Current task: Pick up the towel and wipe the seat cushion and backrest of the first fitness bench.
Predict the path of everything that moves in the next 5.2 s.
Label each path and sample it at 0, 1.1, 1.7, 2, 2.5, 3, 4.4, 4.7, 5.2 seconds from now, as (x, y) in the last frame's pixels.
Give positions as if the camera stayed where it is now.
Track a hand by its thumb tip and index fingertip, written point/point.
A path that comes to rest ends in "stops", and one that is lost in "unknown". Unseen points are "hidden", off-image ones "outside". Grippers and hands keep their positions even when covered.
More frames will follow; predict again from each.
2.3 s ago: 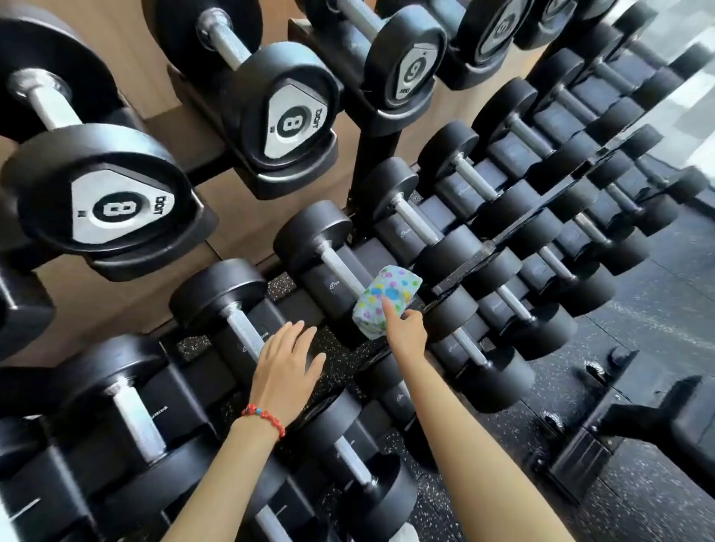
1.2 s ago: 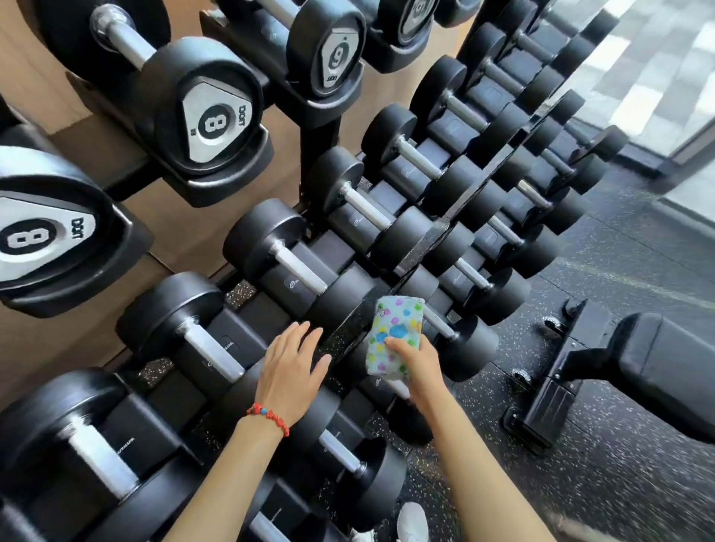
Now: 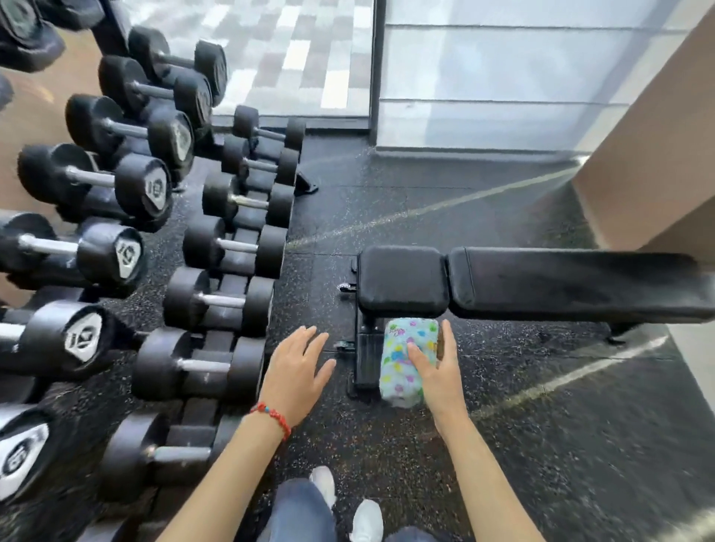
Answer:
light blue towel with colorful dots: (408, 360) (427, 266) (415, 281) (412, 280) (410, 258) (400, 277) (440, 284) (468, 279) (471, 280)
left hand: (327, 364)/(319, 336) (382, 274)/(378, 261) (380, 290)/(377, 277) (375, 289)/(373, 274) (376, 284)/(373, 273) (377, 284)/(373, 272) (393, 292)/(392, 276) (420, 284)/(416, 271) (435, 280)/(428, 268)
right hand: (408, 344)/(437, 317) (421, 264)/(425, 254) (409, 281)/(416, 271) (406, 278)/(416, 269) (404, 258)/(409, 248) (391, 278)/(396, 269) (433, 282)/(439, 271) (461, 276)/(466, 266) (465, 275)/(467, 270)

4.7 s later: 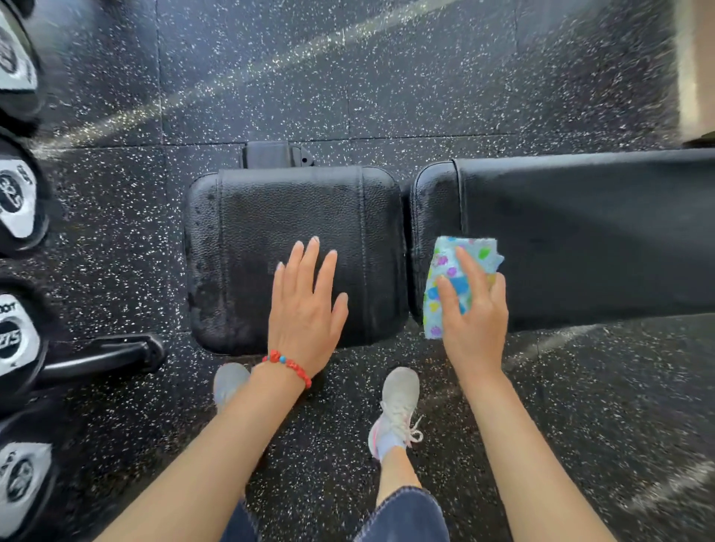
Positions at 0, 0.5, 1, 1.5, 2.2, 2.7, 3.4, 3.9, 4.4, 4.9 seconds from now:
light blue towel with colorful dots: (458, 286) (464, 269) (449, 284) (453, 241) (551, 236) (660, 221) (692, 250) outside outside outside
left hand: (337, 296)/(329, 256) (377, 271)/(363, 234) (375, 269)/(362, 232) (390, 268)/(373, 233) (482, 257)/(460, 221) (530, 249)/(515, 211) (592, 239)/(582, 200) (600, 232)/(588, 194) (605, 230)/(592, 192) (656, 229)/(640, 191)
right hand: (441, 277)/(457, 248) (451, 258)/(457, 237) (438, 275)/(443, 255) (441, 240)/(447, 214) (538, 227)/(544, 209) (648, 217)/(659, 194) (679, 245)/(691, 227) (696, 252)/(710, 231) outside outside

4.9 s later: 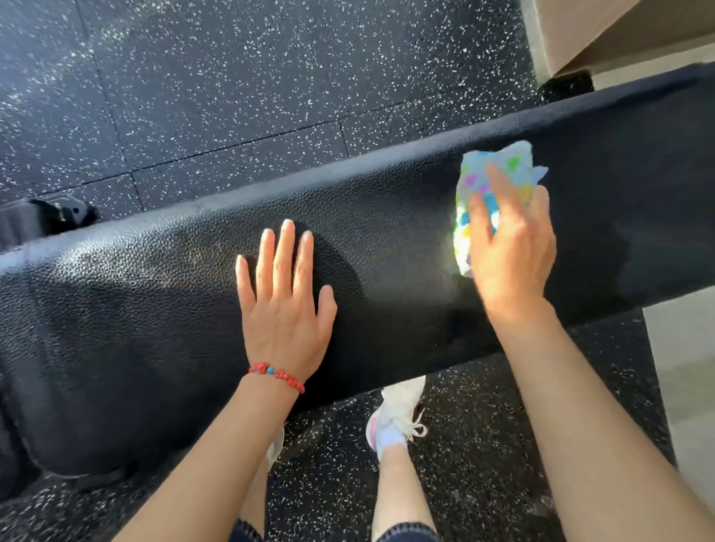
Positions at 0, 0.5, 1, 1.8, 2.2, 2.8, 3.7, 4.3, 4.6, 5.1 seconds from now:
light blue towel with colorful dots: (492, 204) (506, 181) (585, 192) (530, 294) (680, 234) (683, 188) outside outside outside outside
left hand: (321, 282)/(299, 234) (334, 274)/(307, 230) (421, 256)/(402, 210) (430, 255)/(408, 210) (506, 229)/(494, 177) (527, 214)/(498, 168) (578, 196)/(546, 153) (621, 195)/(598, 145) (622, 195)/(598, 147) (641, 245)/(638, 193)
right hand: (470, 196)/(482, 165) (492, 172)/(495, 137) (565, 184)/(572, 155) (532, 287)/(521, 264) (668, 222)/(681, 198) (660, 179)/(673, 151) (707, 119)/outside outside outside outside

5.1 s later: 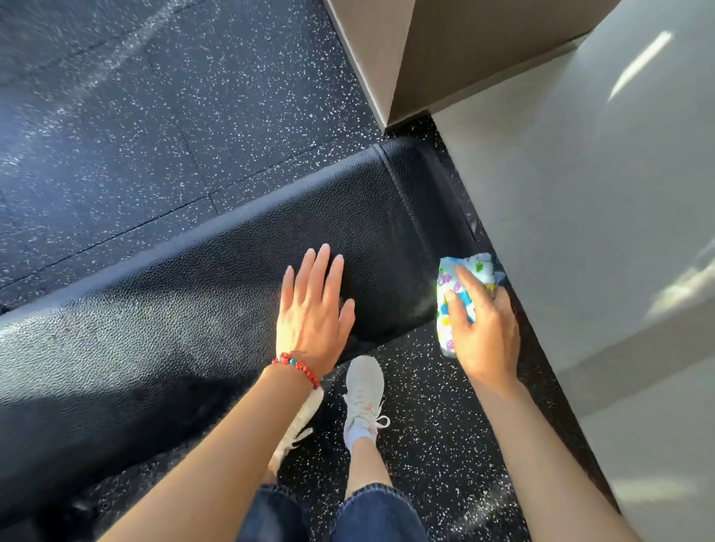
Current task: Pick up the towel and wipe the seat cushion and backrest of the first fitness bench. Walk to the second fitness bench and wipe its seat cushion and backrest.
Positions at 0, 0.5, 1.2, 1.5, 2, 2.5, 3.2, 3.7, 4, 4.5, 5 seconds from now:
light blue towel with colorful dots: (466, 302) (486, 489) outside hidden hidden hidden hidden outside outside outside outside
left hand: (345, 300)/(334, 258) (361, 418)/(364, 360) unknown
right hand: (451, 296)/(459, 267) (482, 465)/(510, 443) outside unknown

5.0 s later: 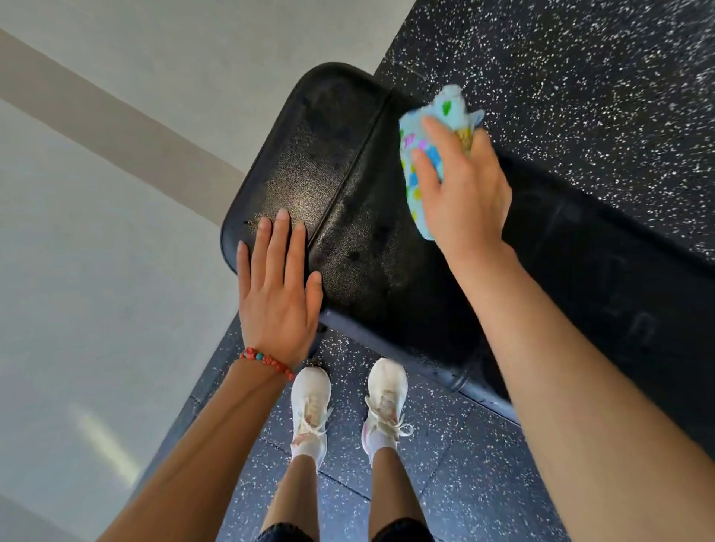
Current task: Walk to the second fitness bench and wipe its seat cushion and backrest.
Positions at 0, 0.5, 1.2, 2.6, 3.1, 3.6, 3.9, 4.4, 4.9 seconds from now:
light blue towel with colorful dots: (437, 160) (391, 196) (379, 223) (484, 273) (471, 288) (540, 287) (549, 327) (524, 348) (576, 386)
left hand: (313, 264)/(296, 223) (312, 267)/(296, 226) (293, 254)/(300, 217) (365, 226)/(376, 178) (392, 247)/(404, 200) (419, 261)/(423, 214) (476, 296)/(484, 248) (474, 293)/(485, 245) (493, 298)/(499, 252)
right hand: (419, 149)/(428, 117) (374, 188)/(381, 159) (371, 214)/(385, 196) (478, 252)/(501, 235) (455, 275)/(478, 259) (533, 267)/(551, 249) (539, 306)/(557, 291) (522, 331)/(527, 310) (573, 364)/(582, 343)

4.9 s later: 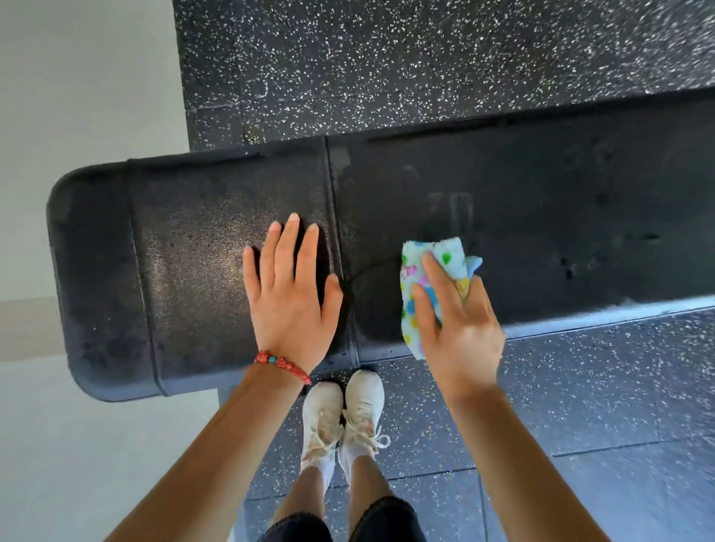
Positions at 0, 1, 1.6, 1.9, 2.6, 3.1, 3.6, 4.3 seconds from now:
light blue towel with colorful dots: (436, 293) (498, 181) (539, 157) (587, 254) (620, 247) (667, 243) (691, 162) outside
left hand: (327, 270)/(309, 228) (437, 248)/(416, 205) (446, 247)/(425, 203) (492, 240)/(472, 195) (502, 235)/(482, 194) (552, 214)/(540, 173) (556, 215)/(541, 175) (640, 197)/(636, 159)
right hand: (419, 277)/(422, 254) (485, 172)/(489, 149) (532, 143)/(534, 119) (570, 237)/(571, 217) (603, 237)/(609, 215) (640, 231)/(662, 203) (675, 143)/(699, 127) outside

